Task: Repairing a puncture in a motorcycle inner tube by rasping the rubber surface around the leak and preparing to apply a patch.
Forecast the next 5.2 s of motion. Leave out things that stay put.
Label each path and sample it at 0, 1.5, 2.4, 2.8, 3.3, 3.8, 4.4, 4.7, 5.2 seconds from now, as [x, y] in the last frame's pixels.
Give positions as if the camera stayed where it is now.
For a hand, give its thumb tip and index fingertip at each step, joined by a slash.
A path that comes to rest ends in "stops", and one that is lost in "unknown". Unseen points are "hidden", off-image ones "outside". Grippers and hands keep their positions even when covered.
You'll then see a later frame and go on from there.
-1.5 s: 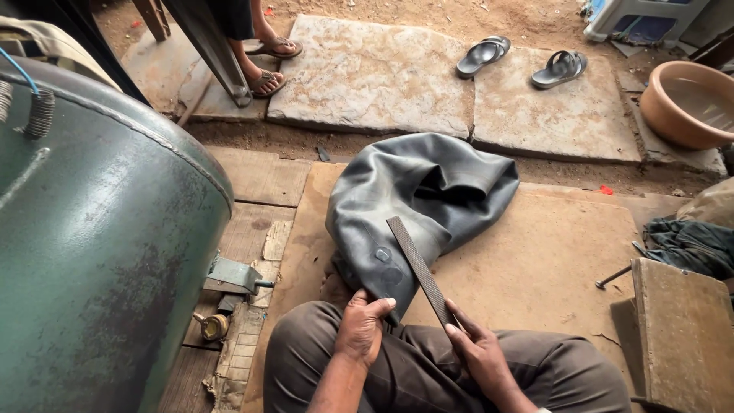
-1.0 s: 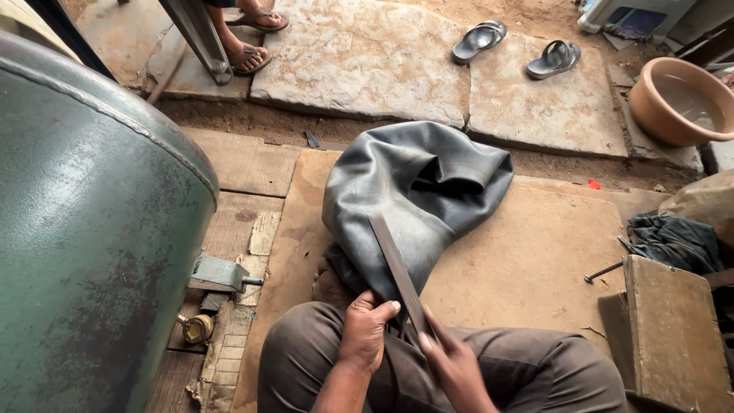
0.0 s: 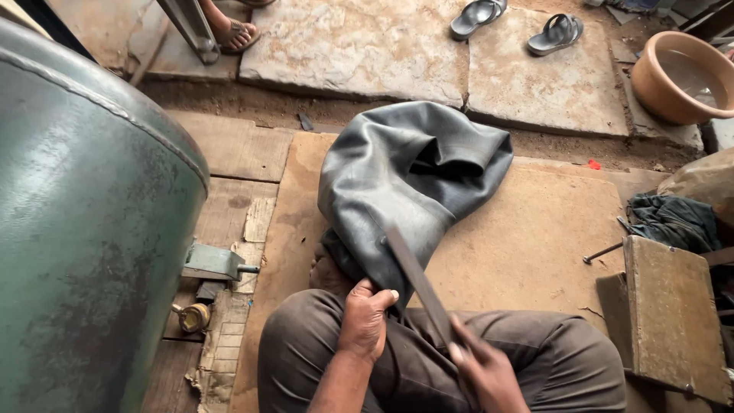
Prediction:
metal rasp file: [427, 295] [421, 297] [416, 218] [410, 270] [426, 316] [430, 283] [430, 259] [410, 276] [426, 313]
black rubber inner tube: [399, 184] [407, 183] [409, 188] stops
left hand: [395, 293]/[395, 281] [404, 300]/[406, 287] [407, 301]/[408, 287] [406, 299]/[410, 286] [407, 297]/[408, 283] stops
right hand: [450, 344]/[453, 316] [447, 354]/[447, 328] [436, 283]/[436, 261] [436, 331]/[436, 307] [458, 370]/[455, 344] [458, 337]/[456, 311] [456, 316]/[455, 291] [438, 337]/[437, 311] [463, 373]/[461, 348]

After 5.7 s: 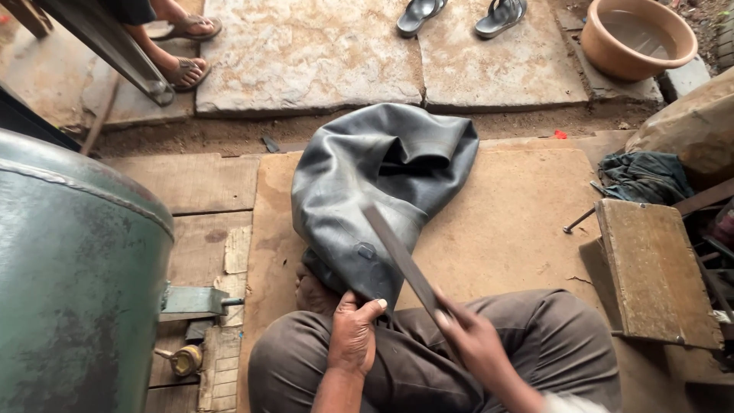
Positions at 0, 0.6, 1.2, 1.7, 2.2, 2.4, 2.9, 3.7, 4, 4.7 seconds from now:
metal rasp file: [406, 265] [410, 251] [382, 239] [376, 239] [389, 269] [380, 222] [380, 256] [385, 226] [417, 309] [405, 290]
right hand: [436, 313]/[433, 291] [436, 303]/[435, 281] [411, 291]/[410, 270] [401, 288]/[401, 268] [418, 320]/[418, 298] [404, 280]/[404, 260] [408, 305]/[407, 285] [408, 281]/[409, 262] [450, 370]/[446, 343] [437, 346]/[432, 322]

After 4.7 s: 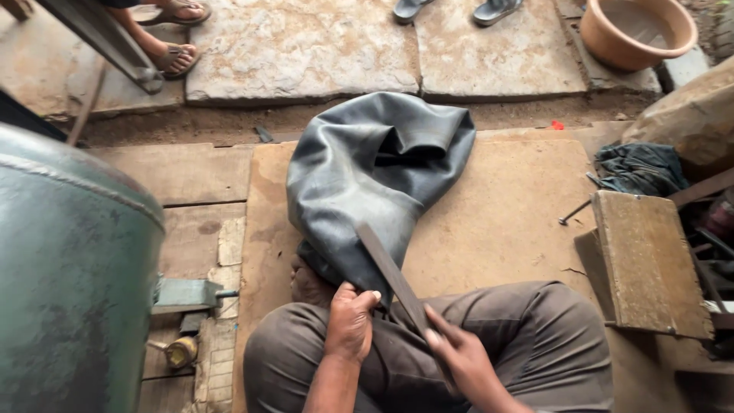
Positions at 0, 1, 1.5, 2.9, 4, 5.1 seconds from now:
metal rasp file: [399, 286] [396, 244] [367, 230] [370, 213] [366, 261] [400, 303]
left hand: [377, 293]/[375, 281] [377, 294]/[373, 275] [376, 296]/[377, 277] [372, 294]/[371, 277] [367, 288]/[366, 270] [366, 289]/[365, 266]
right hand: [432, 341]/[426, 317] [420, 290]/[418, 268] [395, 285]/[394, 261] [398, 269]/[398, 246] [397, 310]/[397, 284] [436, 350]/[432, 326]

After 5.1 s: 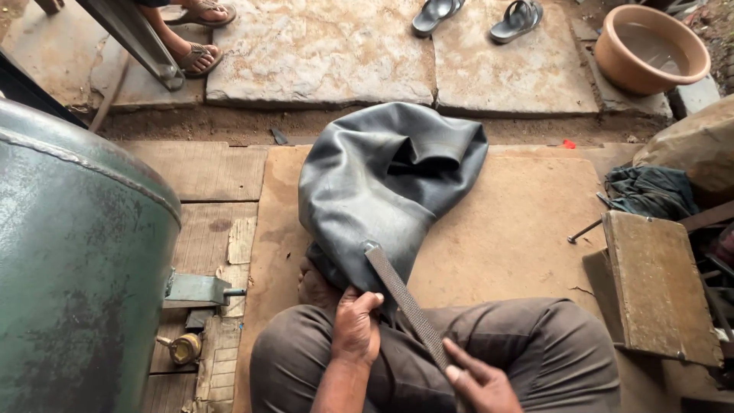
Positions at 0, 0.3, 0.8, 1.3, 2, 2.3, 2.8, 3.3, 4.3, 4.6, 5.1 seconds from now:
metal rasp file: [411, 311] [377, 231] [391, 273] [415, 311] [411, 296] [401, 223] [396, 246] [489, 245] [440, 205] [418, 221] [412, 227]
black rubber inner tube: [381, 187] [386, 191] [387, 189] [387, 186] [387, 185] [386, 189] [394, 189] [391, 182] [392, 161] [390, 158] [394, 169]
left hand: [378, 295]/[378, 272] [381, 298]/[381, 272] [380, 297]/[381, 272] [383, 297]/[385, 277] [387, 297]/[391, 279] [384, 297]/[385, 276] [388, 299]/[392, 282] [381, 282]/[384, 268] [370, 263]/[379, 258] [369, 261]/[379, 258] [375, 264]/[379, 255]
right hand: [445, 360]/[442, 336] [402, 285]/[402, 263] [416, 322]/[415, 297] [445, 359]/[441, 335] [437, 343]/[433, 320] [418, 273]/[419, 252] [420, 294]/[422, 274] [468, 267]/[473, 276] [454, 264]/[450, 272] [442, 265]/[439, 276] [432, 270]/[432, 269]

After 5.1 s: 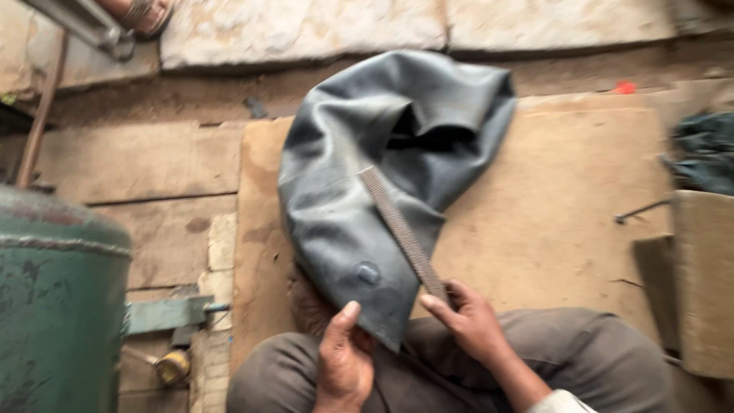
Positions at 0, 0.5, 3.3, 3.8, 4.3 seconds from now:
metal rasp file: [405, 239] [415, 283] stops
black rubber inner tube: [375, 174] [377, 177] hidden [373, 194] [379, 204]
yellowish hinged tool box: [656, 285] [656, 285] [678, 255] [632, 284] [528, 262]
left hand: [350, 307]/[360, 285] [333, 300]/[350, 282] unknown
right hand: [427, 297]/[429, 290] [570, 285]/[571, 272] [656, 295]/outside [645, 346]/[720, 308] [587, 323]/[577, 257]

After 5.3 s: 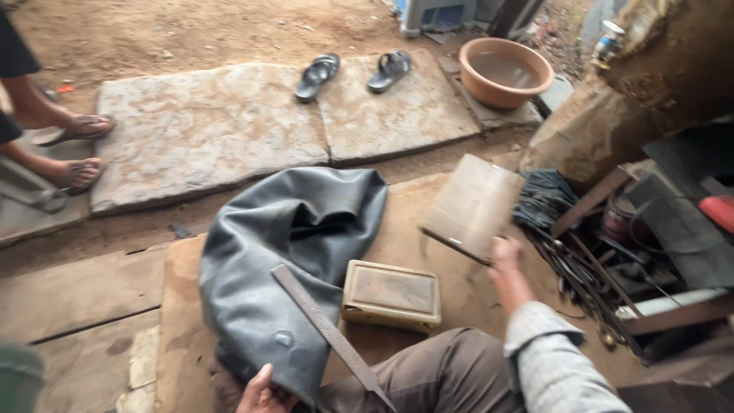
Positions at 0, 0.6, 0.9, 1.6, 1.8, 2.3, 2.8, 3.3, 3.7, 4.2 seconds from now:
black rubber inner tube: [281, 264] [261, 277] [270, 277] [270, 266] [269, 265] [269, 271] stops
small wooden stool: [475, 208] [537, 300] [548, 297] stops
small tube repair patch: hidden hidden hidden hidden hidden hidden hidden hidden [390, 285] [381, 321]
left hand: [264, 371]/[280, 357] [243, 385]/[264, 368] [246, 386]/[261, 365] [243, 372]/[251, 351] [241, 371]/[249, 351] [240, 375]/[249, 354] [240, 378]/[248, 357] [237, 381]/[244, 358] [269, 388]/[209, 377] [388, 331]/[394, 321]
right hand: [494, 239]/[497, 236] [564, 297]/[577, 276] [409, 319]/[411, 281] [435, 246]/[439, 234] [434, 250]/[433, 247] [411, 286]/[415, 283] [412, 288]/[413, 291] [416, 286]/[414, 286] [403, 295]/[402, 288] [404, 334]/[393, 325]

